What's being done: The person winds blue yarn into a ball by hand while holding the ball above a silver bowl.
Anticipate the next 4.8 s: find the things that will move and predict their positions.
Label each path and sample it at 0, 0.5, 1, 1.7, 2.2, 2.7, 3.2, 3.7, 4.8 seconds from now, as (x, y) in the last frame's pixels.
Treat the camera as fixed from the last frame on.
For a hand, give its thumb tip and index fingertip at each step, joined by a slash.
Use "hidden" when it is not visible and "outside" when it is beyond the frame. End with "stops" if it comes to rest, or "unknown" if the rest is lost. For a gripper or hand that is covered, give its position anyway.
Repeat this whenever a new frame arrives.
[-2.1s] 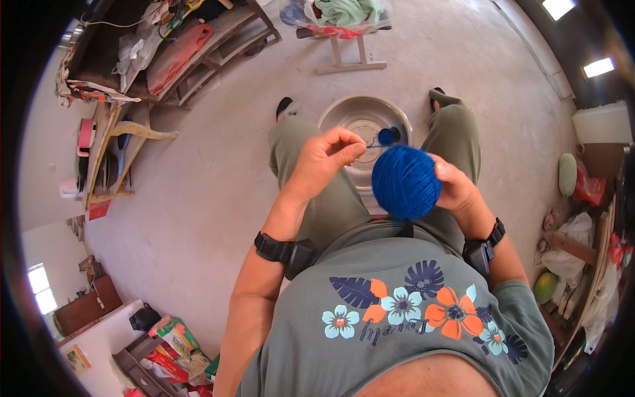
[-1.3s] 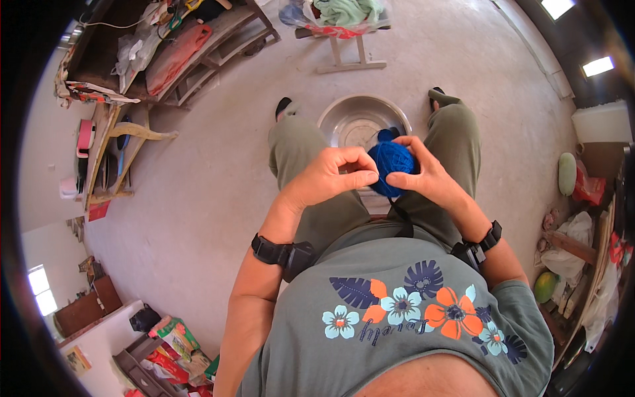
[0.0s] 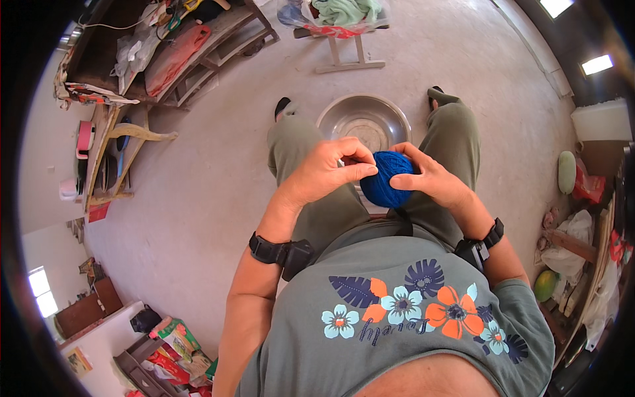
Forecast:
large blue yarn ball: (387, 179) (386, 166) (391, 171) (392, 180) (390, 187) (391, 176) (392, 155) (396, 137) (389, 169)
left hand: (371, 171)/(369, 168) (359, 146)/(362, 147) (364, 157)/(365, 158) (355, 144)/(356, 141) (344, 135)/(345, 133) (334, 127)/(335, 123) (359, 144)/(362, 142) (372, 161)/(378, 157) (370, 160)/(371, 159)
right hand: (392, 181)/(388, 154) (411, 161)/(386, 138) (393, 169)/(385, 146) (411, 173)/(381, 151) (393, 200)/(381, 158) (389, 183)/(387, 153) (405, 167)/(393, 128) (414, 142)/(395, 115) (394, 167)/(386, 148)

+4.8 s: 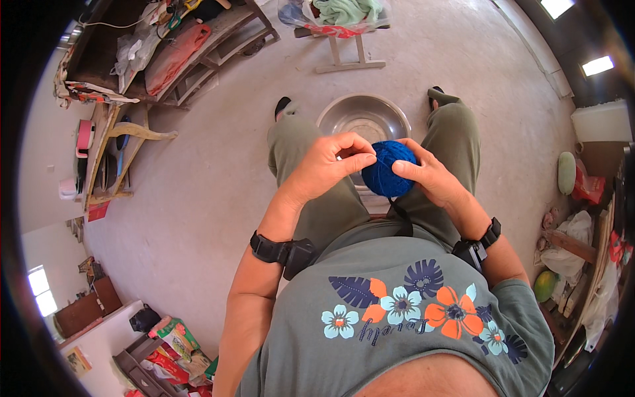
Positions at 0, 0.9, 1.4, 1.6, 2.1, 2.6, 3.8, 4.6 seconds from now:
large blue yarn ball: (389, 169) (394, 138) (389, 172) (387, 181) (400, 162) (392, 155) (393, 168) (396, 137)
left hand: (370, 160)/(371, 159) (379, 184)/(381, 180) (372, 171)/(371, 169) (371, 172)/(370, 169) (364, 150)/(371, 152) (370, 156)/(374, 146) (356, 149)/(355, 149) (369, 159)/(375, 161)
right hand: (394, 167)/(386, 148) (414, 127)/(394, 124) (387, 175)/(388, 151) (387, 179)/(383, 160) (431, 144)/(384, 146) (418, 142)/(388, 133) (396, 169)/(388, 144) (415, 134)/(393, 116)

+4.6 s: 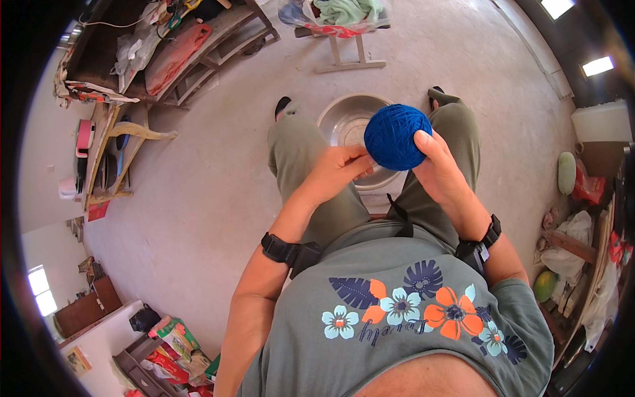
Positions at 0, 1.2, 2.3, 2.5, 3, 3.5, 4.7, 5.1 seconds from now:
large blue yarn ball: (398, 137) (400, 145) (384, 170) (385, 168) (402, 136) (392, 163) (401, 145) (395, 184)
left hand: (370, 159)/(376, 161) (370, 162)/(372, 164) (360, 148)/(365, 148) (360, 147)/(363, 146) (369, 164)/(371, 162) (372, 176)/(371, 175) (370, 189)/(377, 182) (372, 175)/(373, 174)
right hand: (417, 134)/(394, 116) (423, 150)/(397, 123) (411, 166)/(382, 148) (397, 164)/(384, 142) (425, 135)/(397, 117) (385, 172)/(393, 141) (435, 146)/(400, 116) (407, 185)/(392, 144)

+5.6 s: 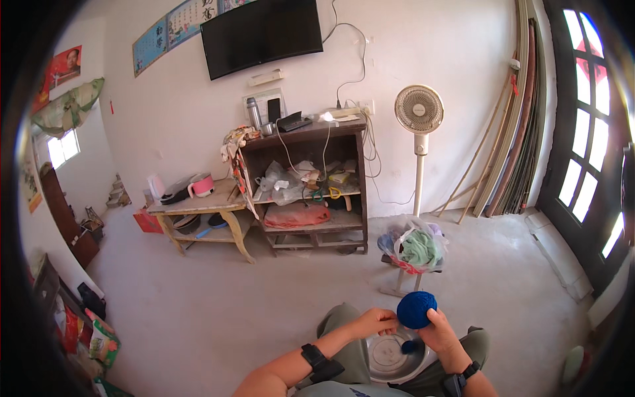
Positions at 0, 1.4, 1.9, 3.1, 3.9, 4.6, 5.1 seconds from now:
large blue yarn ball: (417, 310) (423, 278) (431, 271) (427, 273) (414, 287) (429, 275) (413, 289)
small blue yarn ball: (408, 347) (412, 293) (408, 296) (410, 293) (408, 295) (406, 298) (396, 302)
left hand: (398, 322)/(399, 326) (416, 267)/(416, 270) (414, 272)/(414, 275) (413, 268)/(413, 271) (415, 269)/(415, 272) (420, 288)/(419, 293) (411, 274)/(410, 275)
right hand: (432, 311)/(417, 301) (428, 276)/(426, 272) (435, 275)/(431, 266) (427, 277)/(433, 265) (419, 282)/(415, 282) (430, 273)/(435, 273) (418, 285)/(415, 281)

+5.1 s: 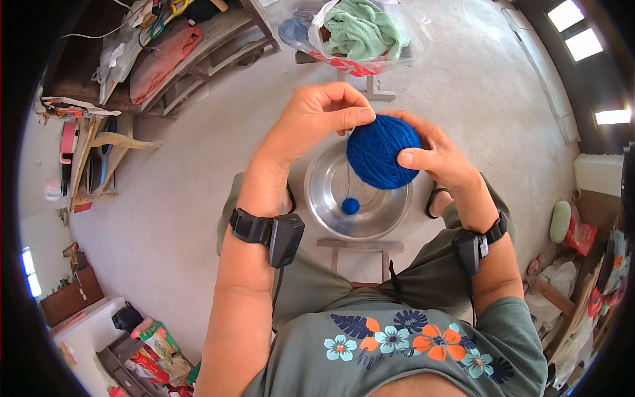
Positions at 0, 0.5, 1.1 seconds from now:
large blue yarn ball: (383, 152) (398, 110) (417, 93)
small blue yarn ball: (350, 205) (376, 175) (378, 177)
left hand: (370, 114)/(367, 115) (366, 88)/(373, 94) (378, 99)/(381, 102)
right hand: (398, 156)/(379, 117) (425, 125)/(403, 86) (449, 97)/(409, 81)

